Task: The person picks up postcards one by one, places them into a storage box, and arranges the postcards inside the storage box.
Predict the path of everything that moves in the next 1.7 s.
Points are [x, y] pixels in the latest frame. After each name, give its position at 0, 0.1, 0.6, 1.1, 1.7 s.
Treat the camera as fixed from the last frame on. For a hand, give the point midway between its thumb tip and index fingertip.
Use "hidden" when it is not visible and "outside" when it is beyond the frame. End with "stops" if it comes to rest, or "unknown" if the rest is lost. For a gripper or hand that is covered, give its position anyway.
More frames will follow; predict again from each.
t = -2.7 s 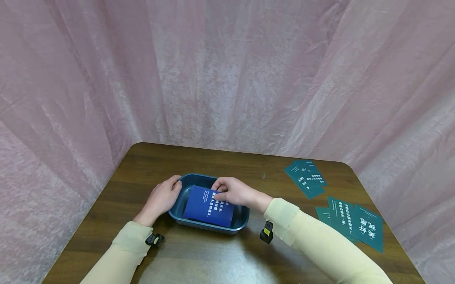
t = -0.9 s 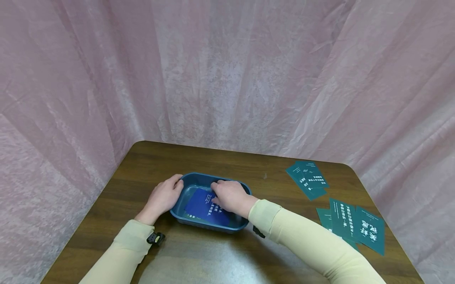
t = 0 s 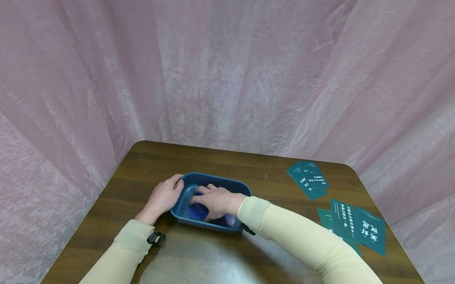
right hand: [194, 212] [194, 213] [194, 214] [193, 212] [200, 196]

